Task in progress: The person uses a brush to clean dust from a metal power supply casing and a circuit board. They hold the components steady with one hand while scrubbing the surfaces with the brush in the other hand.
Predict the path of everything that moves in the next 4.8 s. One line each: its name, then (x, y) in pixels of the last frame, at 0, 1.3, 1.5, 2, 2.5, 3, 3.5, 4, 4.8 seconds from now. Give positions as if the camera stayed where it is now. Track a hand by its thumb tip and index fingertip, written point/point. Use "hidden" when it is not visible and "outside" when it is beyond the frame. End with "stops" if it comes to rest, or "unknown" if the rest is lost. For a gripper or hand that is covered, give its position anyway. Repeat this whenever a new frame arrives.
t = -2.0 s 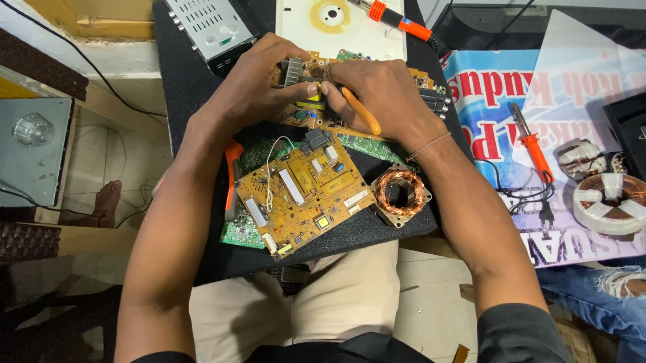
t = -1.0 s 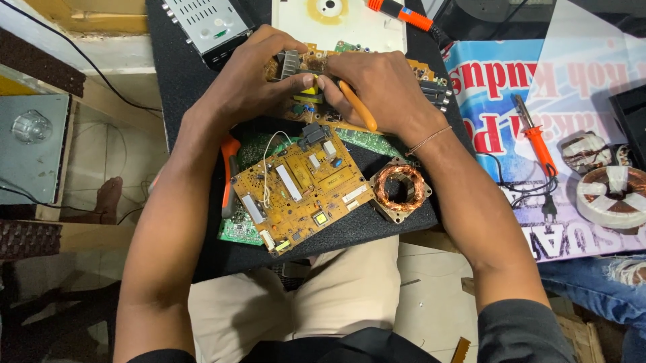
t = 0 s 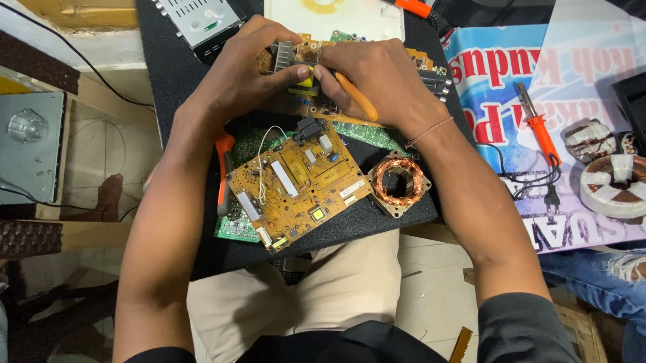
orange-handled brush: (346, 86) (363, 74) (362, 73) (359, 77) (360, 75) (374, 66) (362, 66) (374, 60) (369, 57)
right hand: (318, 67)/(337, 77) (325, 52)/(342, 73) (323, 54)/(343, 78) (323, 60)/(346, 76) (323, 55)/(346, 79) (334, 33)/(356, 69) (331, 48)/(344, 70) (337, 40)/(349, 70) (332, 35)/(354, 69)

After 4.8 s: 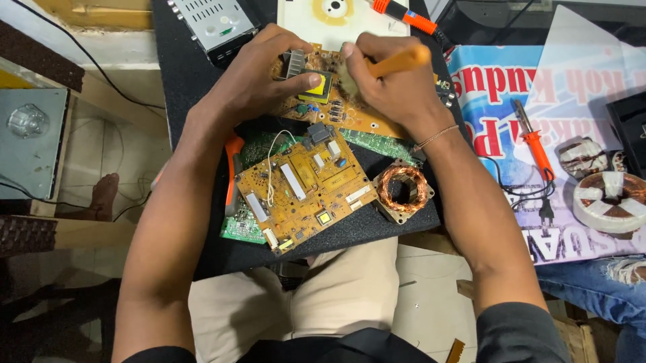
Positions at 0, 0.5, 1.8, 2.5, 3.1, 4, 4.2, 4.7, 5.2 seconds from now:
orange-handled brush: (380, 69) (377, 69) (373, 78) (368, 84) (366, 88) (360, 91) stops
right hand: (345, 47)/(364, 80) (340, 62)/(371, 89) (336, 68)/(343, 82) (332, 72)/(353, 94) (331, 75)/(359, 96) (331, 78)/(358, 97) (328, 83)/(355, 96) (328, 81)/(354, 96) (332, 78)/(357, 97)

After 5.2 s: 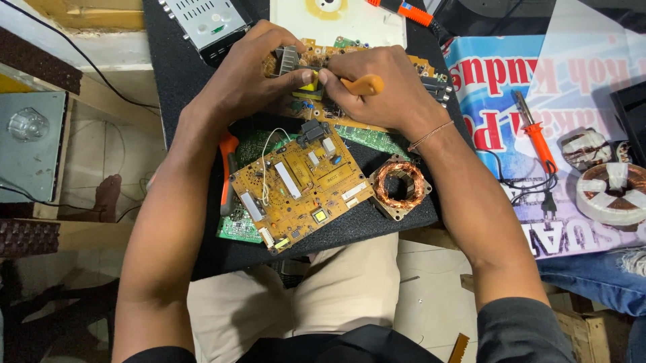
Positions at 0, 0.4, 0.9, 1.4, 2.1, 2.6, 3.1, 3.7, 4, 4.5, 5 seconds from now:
orange-handled brush: (356, 87) (362, 81) (365, 78) (366, 77) (363, 80) (361, 81) (358, 84) (353, 87) (350, 90) stops

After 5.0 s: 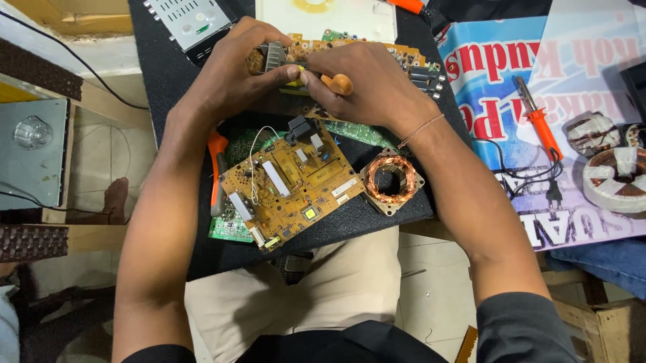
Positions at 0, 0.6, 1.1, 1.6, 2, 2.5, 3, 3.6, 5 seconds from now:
orange-handled brush: (333, 84) (335, 83) (333, 83) (333, 84) (334, 85) (334, 84) (343, 76) stops

